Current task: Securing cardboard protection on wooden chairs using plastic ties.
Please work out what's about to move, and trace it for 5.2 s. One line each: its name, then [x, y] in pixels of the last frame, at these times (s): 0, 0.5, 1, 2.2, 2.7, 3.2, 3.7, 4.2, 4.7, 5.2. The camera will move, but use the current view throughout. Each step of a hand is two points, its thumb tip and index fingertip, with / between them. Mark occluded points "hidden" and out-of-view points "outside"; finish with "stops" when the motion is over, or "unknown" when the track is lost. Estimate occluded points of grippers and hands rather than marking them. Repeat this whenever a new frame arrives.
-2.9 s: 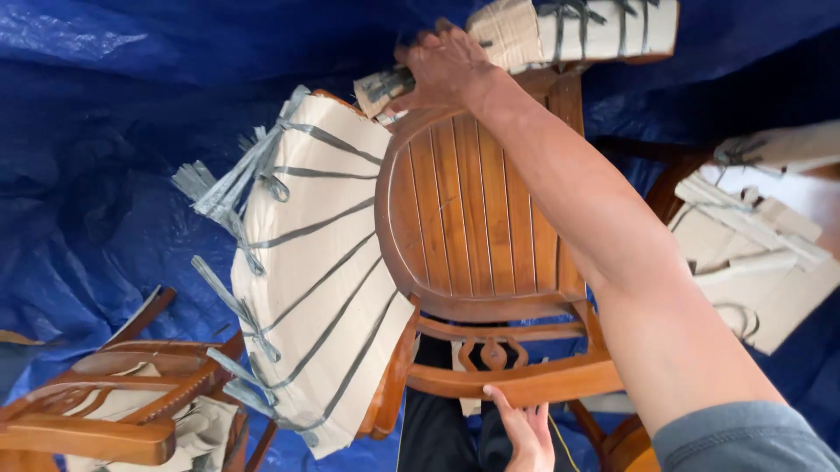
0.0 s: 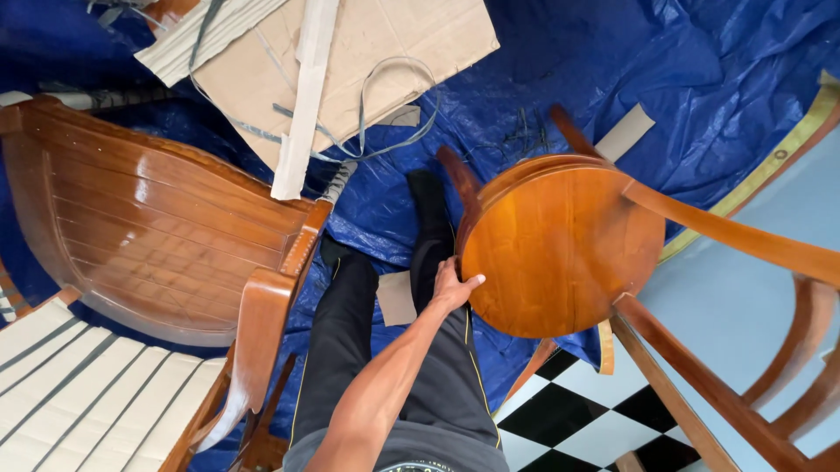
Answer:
wooden armchair with cardboard-wrapped back: [164, 243] [164, 243] [164, 243] [104, 295] [52, 366] outside stops
bare round-seat wooden chair: [562, 249] [559, 238] [562, 242] [536, 232] stops
left hand: [481, 280]/[458, 257] [474, 274]/[452, 251] [375, 354]/[370, 344] [207, 411]/[212, 411] [212, 399]/[220, 400] [244, 430]/[264, 417] outside outside outside outside

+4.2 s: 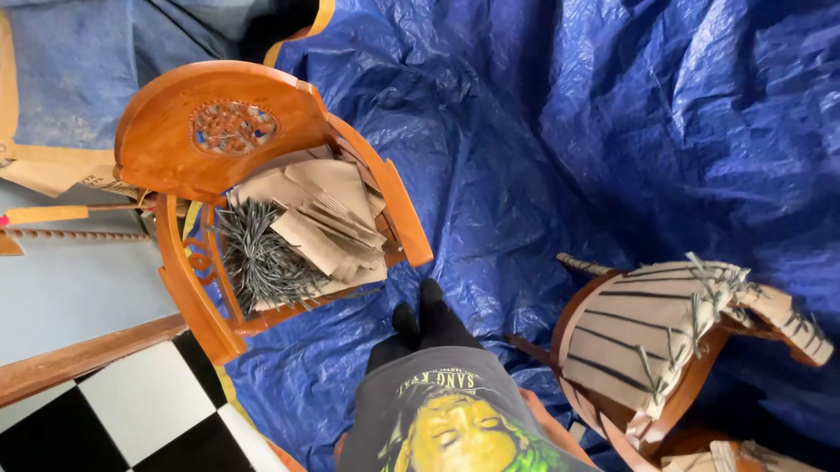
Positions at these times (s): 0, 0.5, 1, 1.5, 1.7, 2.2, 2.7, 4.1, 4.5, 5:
bundle of grey plastic ties: [260, 252] [260, 252] [260, 252] [264, 249] [262, 251] [277, 281] [270, 280] [265, 282] [270, 279] [262, 280]
small corrugated cardboard piece: [308, 243] [308, 243] [308, 243] [345, 206] [376, 232] [305, 271] [300, 271] [298, 272] [303, 273] [294, 269]
long corrugated cardboard strip: hidden hidden hidden hidden hidden hidden [312, 225] [320, 227] [287, 242] [272, 245]
left hand: [351, 434]/[344, 439] [325, 402]/[326, 403] [272, 274]/[260, 265] [258, 247]/[246, 244] [254, 249]/[253, 256] [289, 266]/[287, 270] [280, 262]/[275, 272] [277, 264]/[271, 273] [283, 258]/[281, 266] [269, 262]/[269, 264]
right hand: [508, 395]/[503, 395] [469, 332]/[473, 340] [343, 246]/[352, 238] [358, 234]/[362, 229] [385, 255]/[388, 248] [324, 262]/[326, 252] [354, 255]/[355, 250] [361, 256]/[360, 250] [335, 271]/[335, 263] [362, 261]/[377, 254]

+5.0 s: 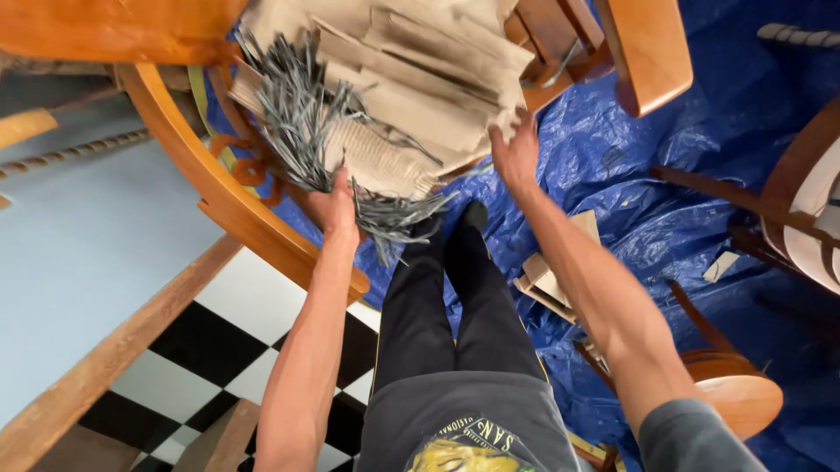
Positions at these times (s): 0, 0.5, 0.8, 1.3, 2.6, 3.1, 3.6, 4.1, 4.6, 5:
bundle of grey plastic ties: [335, 186] [381, 211] [377, 192] [377, 187] [377, 181] [380, 182] [372, 175] [423, 169] [481, 237] [591, 271]
small corrugated cardboard piece: [381, 164] [418, 194] [410, 178] [410, 178] [415, 165] [419, 168] [413, 176] [463, 194] [598, 246] [719, 347]
long corrugated cardboard strip: [335, 131] [363, 157] [362, 129] [376, 130] hidden hidden hidden hidden hidden hidden
printed cardboard sheet: hidden hidden hidden [452, 88] [543, 117] [476, 122] [477, 137] [474, 156] [597, 230] [722, 334]
left hand: [344, 164]/[342, 165] [388, 192]/[387, 198] [388, 181]/[375, 178] [387, 180]/[384, 177] [389, 178]/[384, 167] [398, 181]/[388, 172] [393, 178]/[392, 175] [445, 170]/[441, 161] [530, 231]/[522, 227] [674, 289]/[655, 289]
right hand: [490, 127]/[512, 107] [467, 171]/[464, 159] [493, 115]/[490, 106] [490, 109]/[492, 110] [584, 153]/[584, 149] [541, 156]/[543, 155] [534, 176]/[540, 169] [508, 213]/[513, 195] [591, 289]/[588, 273] [692, 384]/[693, 368]

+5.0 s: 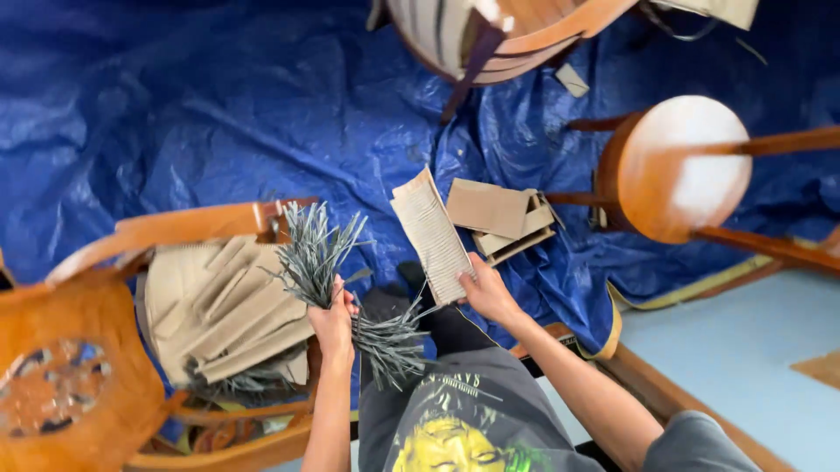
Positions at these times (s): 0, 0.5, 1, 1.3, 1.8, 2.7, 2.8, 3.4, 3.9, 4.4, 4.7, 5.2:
bundle of grey plastic ties: [335, 304] [390, 186] [518, 104] [536, 16] outside outside [485, 14] stops
small corrugated cardboard piece: [433, 243] [464, 170] [590, 103] [603, 22] outside outside outside outside outside outside outside outside
printed cardboard sheet: [429, 233] [472, 138] [606, 48] outside outside outside outside outside outside outside outside outside
left hand: [338, 279]/[344, 283] [412, 173]/[410, 171] [539, 98]/[537, 84] outside outside outside outside outside outside outside outside outside
right hand: [457, 272]/[454, 260] [504, 189]/[506, 177] [645, 84]/[654, 90] outside outside outside outside outside outside outside outside outside

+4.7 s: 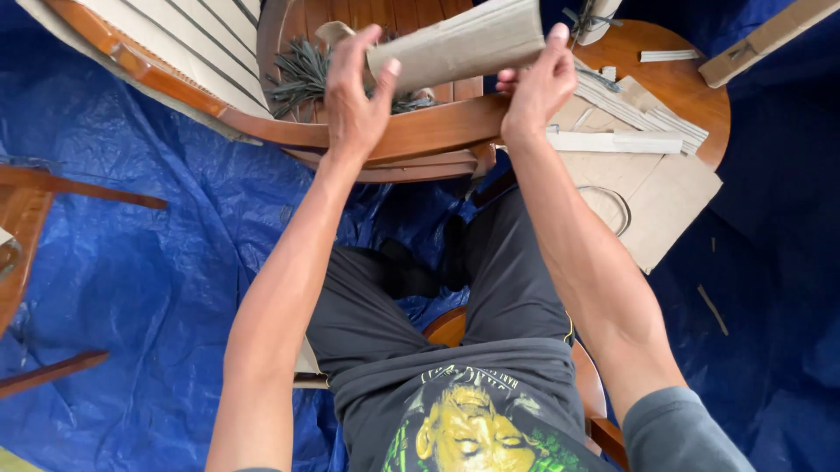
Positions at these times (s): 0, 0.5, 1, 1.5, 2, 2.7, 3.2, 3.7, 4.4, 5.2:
printed cardboard sheet: [457, 47] [464, 96] [455, 123] [462, 123] [456, 125] [462, 125] [462, 120] [448, 136] [454, 140] [460, 134]
left hand: [395, 66]/[373, 31] [406, 78]/[389, 54] [409, 98]/[393, 77] [455, 151]/[431, 105] [457, 154]/[425, 110] [460, 154]/[429, 111] [444, 150]/[416, 110] [443, 163]/[416, 120] stops
right hand: [566, 30]/[538, 55] [581, 79]/[544, 90] [532, 114]/[536, 135] [472, 148]/[494, 75] [464, 155]/[490, 101] [466, 160]/[489, 99] [441, 84]/[442, 68] [376, 90]/[385, 67] [367, 65]/[366, 64] [413, 53]/[420, 44]

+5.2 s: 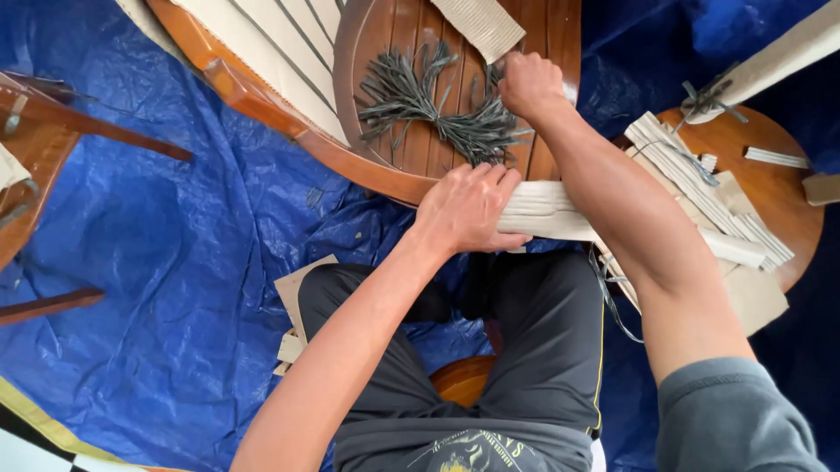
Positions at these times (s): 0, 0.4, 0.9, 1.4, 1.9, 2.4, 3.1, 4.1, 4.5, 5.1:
bundle of grey plastic ties: [440, 121] [450, 110] [492, 75] [548, 129] [539, 123] [536, 119] [524, 118] [526, 111] [473, 117] [473, 117]
printed cardboard sheet: [545, 210] [542, 209] [557, 213] [562, 216] [550, 225] stops
single grey plastic tie: hidden hidden hidden hidden hidden hidden [478, 82] hidden hidden [679, 286]
left hand: [526, 238]/[507, 185] [525, 240]/[509, 179] [529, 238]/[515, 187] [528, 241]/[513, 189] [481, 136]/[478, 125] [452, 108]/[455, 97] [476, 82]/[465, 83] unknown
right hand: [502, 80]/[512, 71] [436, 135]/[460, 110] [481, 100]/[488, 79] [536, 134]/[545, 120] [525, 134]/[540, 120] [529, 137]/[537, 124] [518, 144]/[524, 130] [524, 139]/[525, 130] [556, 127]/[562, 76] [686, 280]/[663, 268]

